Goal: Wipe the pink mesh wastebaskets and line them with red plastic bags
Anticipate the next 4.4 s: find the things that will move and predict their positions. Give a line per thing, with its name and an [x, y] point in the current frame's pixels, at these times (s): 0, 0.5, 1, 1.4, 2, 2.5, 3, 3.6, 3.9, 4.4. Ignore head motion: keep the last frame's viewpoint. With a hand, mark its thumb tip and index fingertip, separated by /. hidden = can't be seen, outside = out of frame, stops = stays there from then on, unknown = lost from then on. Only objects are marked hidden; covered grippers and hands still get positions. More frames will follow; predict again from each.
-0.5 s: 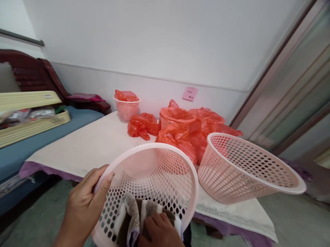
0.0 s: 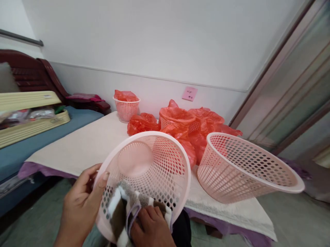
pink mesh wastebasket: [143, 182] [141, 190] [142, 188] [142, 184] [140, 190] [140, 183] [141, 177] [139, 189] [139, 191] [139, 185]
brown and white striped cloth: [131, 214] [128, 211] [125, 208] [125, 214] [122, 195] [123, 214] [121, 206] [132, 189] [132, 188] [122, 211]
left hand: [108, 174]/[105, 167] [104, 191]/[107, 181] [106, 182]/[109, 173] [110, 171]/[112, 163] [101, 185]/[103, 175] [104, 170]/[107, 161] [107, 173]/[106, 165] [105, 180]/[108, 167] [107, 180]/[110, 167] [108, 166]/[110, 158]

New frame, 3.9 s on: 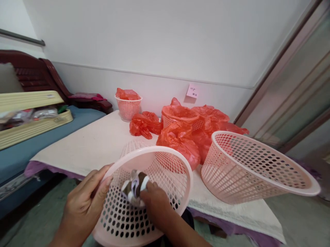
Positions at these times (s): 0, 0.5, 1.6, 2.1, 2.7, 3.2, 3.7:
pink mesh wastebasket: [143, 192] [142, 186] [137, 194] [139, 190] [144, 196] [149, 200] [150, 194]
brown and white striped cloth: [135, 188] [126, 211] [139, 206] [127, 216] [124, 209] [159, 199] [161, 199]
left hand: [109, 181]/[113, 167] [110, 167]/[112, 158] [100, 179]/[105, 163] [108, 163]/[111, 155] [102, 183]/[106, 170] [117, 178]/[122, 162] [122, 171]/[125, 157]
right hand: [146, 199]/[143, 198] [133, 226]/[130, 216] [147, 213]/[147, 213] [132, 232]/[130, 231] [133, 226]/[134, 225] [172, 207]/[167, 208] [167, 187]/[163, 184]

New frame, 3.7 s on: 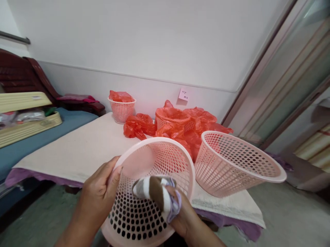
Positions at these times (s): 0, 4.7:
pink mesh wastebasket: [147, 190] [102, 172]
brown and white striped cloth: [157, 195] [193, 187]
left hand: [120, 170]/[123, 157] [106, 196]/[108, 186]
right hand: [162, 183]/[159, 181] [192, 188]/[191, 179]

